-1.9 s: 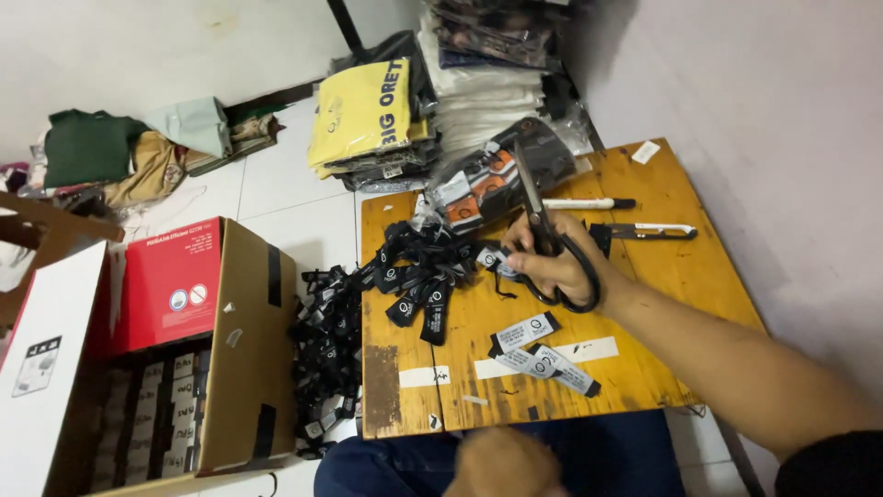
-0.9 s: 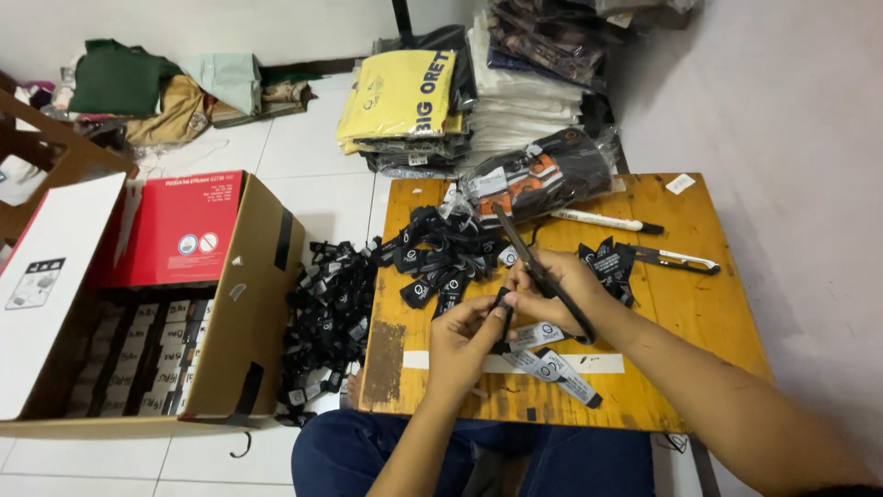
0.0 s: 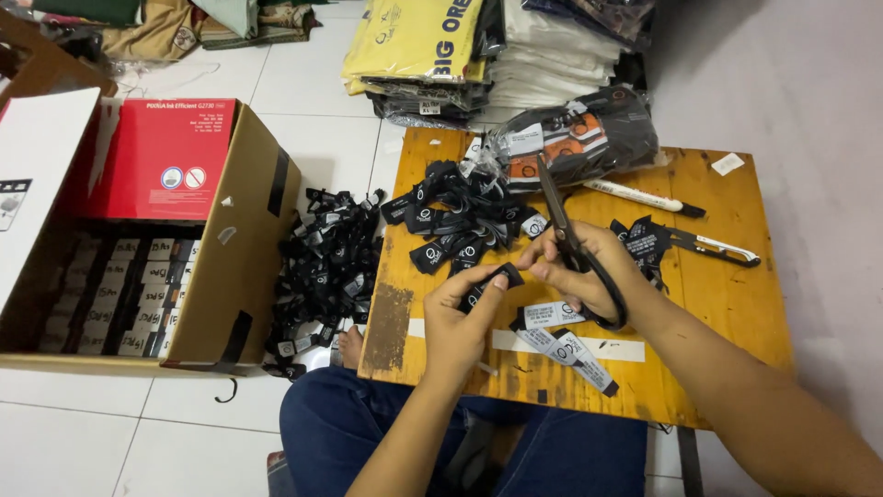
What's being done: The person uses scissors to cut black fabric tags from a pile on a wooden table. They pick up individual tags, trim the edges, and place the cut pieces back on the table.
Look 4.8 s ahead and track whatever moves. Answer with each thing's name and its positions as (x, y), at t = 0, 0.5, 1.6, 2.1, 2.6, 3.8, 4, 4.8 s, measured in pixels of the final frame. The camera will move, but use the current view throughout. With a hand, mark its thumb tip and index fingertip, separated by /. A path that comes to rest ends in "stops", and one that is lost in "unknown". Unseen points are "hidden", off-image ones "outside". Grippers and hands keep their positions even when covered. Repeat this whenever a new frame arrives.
black scissors: (568, 243) (570, 246) (548, 289) (552, 291) (550, 294) (555, 285) (558, 273) (588, 243)
black fabric tag: (490, 287) (497, 290) (451, 277) (457, 278) (457, 279) (462, 285) (468, 289) (473, 210)
left hand: (507, 276)/(505, 265) (514, 281)/(514, 269) (457, 265)/(446, 263) (471, 267)/(457, 263) (469, 267)/(460, 264) (479, 274)/(472, 270) (487, 277)/(478, 275) (489, 207)/(483, 201)
right hand: (533, 265)/(547, 259) (534, 271)/(548, 261) (521, 351)/(532, 299) (522, 336)/(531, 306) (527, 353)/(535, 309) (536, 342)/(540, 308) (535, 323)/(527, 290) (560, 252)/(573, 239)

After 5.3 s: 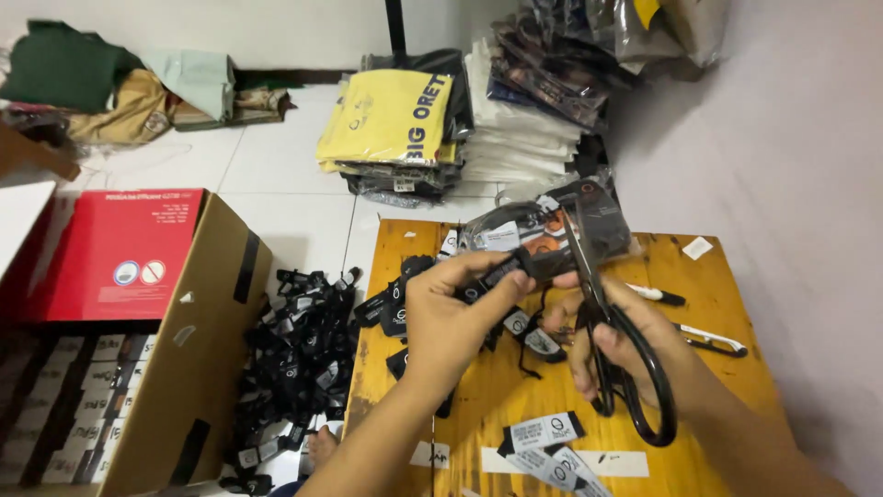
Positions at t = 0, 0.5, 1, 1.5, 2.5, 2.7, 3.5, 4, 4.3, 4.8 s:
black scissors: (602, 311) (589, 360) (575, 361) stops
black fabric tag: (497, 276) (499, 305) (496, 307) (495, 307) (492, 303) stops
left hand: (521, 278)/(517, 260) (526, 302)/(526, 294) (524, 303)/(521, 305) stops
right hand: (590, 334)/(560, 285) (593, 383)/(546, 344) (567, 387)/(546, 357) (567, 388)/(546, 361) (571, 377)/(550, 361) (568, 378)/(551, 364) (564, 381)/(554, 368) stops

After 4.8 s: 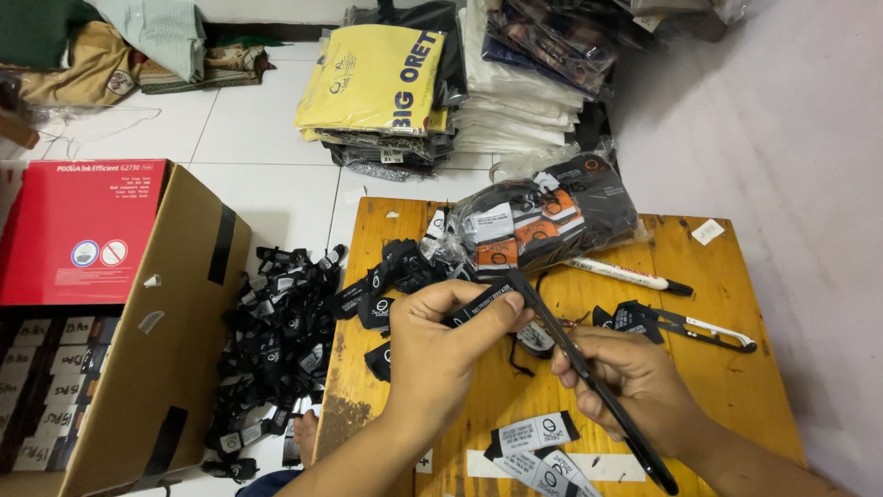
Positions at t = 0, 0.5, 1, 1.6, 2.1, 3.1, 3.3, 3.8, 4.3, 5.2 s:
black scissors: (579, 363) (578, 363) (576, 364) (574, 364) (613, 381) (576, 366) (575, 365) (577, 368) (576, 371) (586, 369)
right hand: (567, 391)/(556, 374) (566, 392)/(555, 375) (568, 393)/(554, 377) (565, 394)/(552, 380) (622, 418)/(575, 390) (567, 400)/(556, 382) (560, 396)/(557, 387) (561, 399)/(557, 388) (565, 396)/(556, 388) (585, 407)/(563, 386)

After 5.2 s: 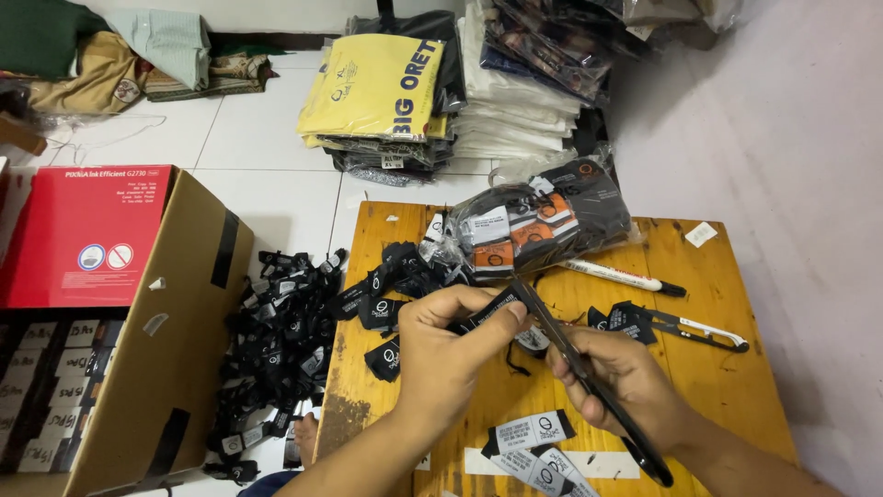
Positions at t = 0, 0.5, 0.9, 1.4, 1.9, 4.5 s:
black scissors: (578, 366) (573, 364) (624, 356) (582, 374) (609, 475) (700, 339)
black fabric tag: (486, 311) (485, 310) (488, 297) (477, 270) (533, 293) hidden
left hand: (521, 307)/(514, 318) (519, 306)/(512, 318) (515, 290)/(517, 290) (470, 274)/(494, 253) (525, 297)/(527, 282) unknown
right hand: (576, 401)/(557, 383) (561, 401)/(554, 379) (624, 386)/(581, 353) (586, 404)/(566, 357) outside/(606, 472) (674, 355)/(662, 320)

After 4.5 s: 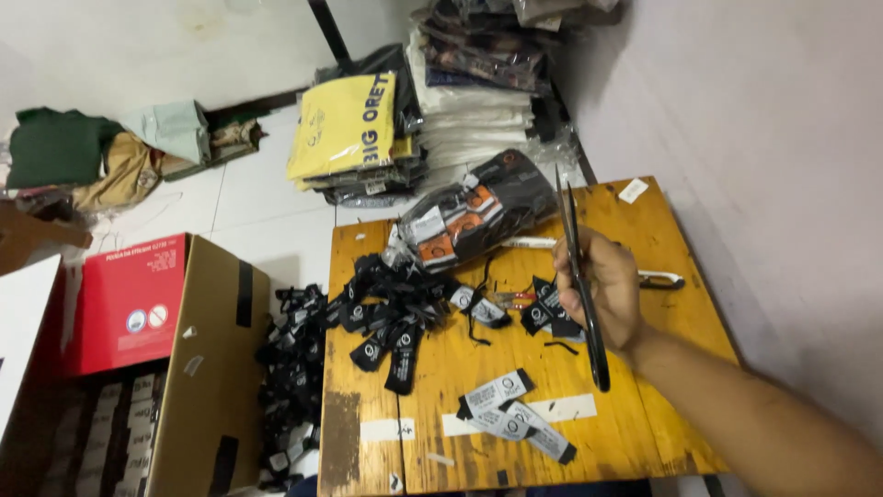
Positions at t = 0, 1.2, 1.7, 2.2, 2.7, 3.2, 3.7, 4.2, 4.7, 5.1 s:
black scissors: (581, 283) (515, 319) (557, 260) (544, 268) (549, 264) (518, 316) (519, 316) (517, 312) (501, 308) (505, 314)
white fabric tag with black ends: (497, 392) (430, 326) (469, 286) (476, 303) (472, 300) (408, 273) (406, 278) (411, 281) (410, 279) (418, 283)
right hand: (556, 300)/(555, 274) (496, 338)/(484, 311) (512, 283)/(540, 267) (505, 298)/(525, 279) (508, 289)/(535, 269) (513, 344)/(480, 311) (496, 327)/(482, 315) (495, 330)/(487, 321) (497, 347)/(485, 323) (505, 352)/(493, 330)

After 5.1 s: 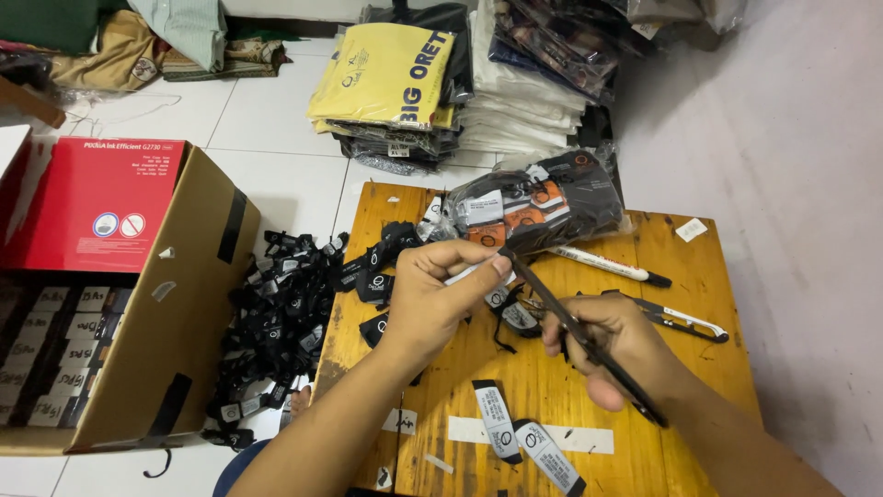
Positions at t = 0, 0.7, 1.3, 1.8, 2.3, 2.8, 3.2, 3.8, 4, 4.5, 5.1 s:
black scissors: (578, 333) (582, 330) (579, 328) (613, 300) (618, 299) (598, 305) (602, 304) (627, 285) (631, 283) (637, 281) (629, 286)
white fabric tag with black ends: (477, 271) (485, 283) (492, 286) (508, 289) (535, 320) (526, 315) (547, 333) (541, 321) (544, 323) (534, 329) (539, 323)
left hand: (503, 263)/(504, 264) (519, 272)/(520, 261) (525, 282)/(528, 268) (539, 292)/(544, 271) (556, 337)/(562, 272) (550, 296)/(543, 274) (556, 353)/(554, 258) (561, 321)/(559, 313) (560, 321)/(558, 316) (551, 337)/(556, 326) (557, 326)/(566, 327)
right hand: (583, 378)/(550, 344) (599, 391)/(550, 345) (583, 373)/(556, 347) (613, 353)/(580, 318) (569, 320)/(595, 310) (558, 330)/(580, 317) (556, 332)/(581, 317) (578, 306)/(601, 298) (583, 301)/(606, 295) (593, 291)/(611, 290) (578, 306)/(605, 300)

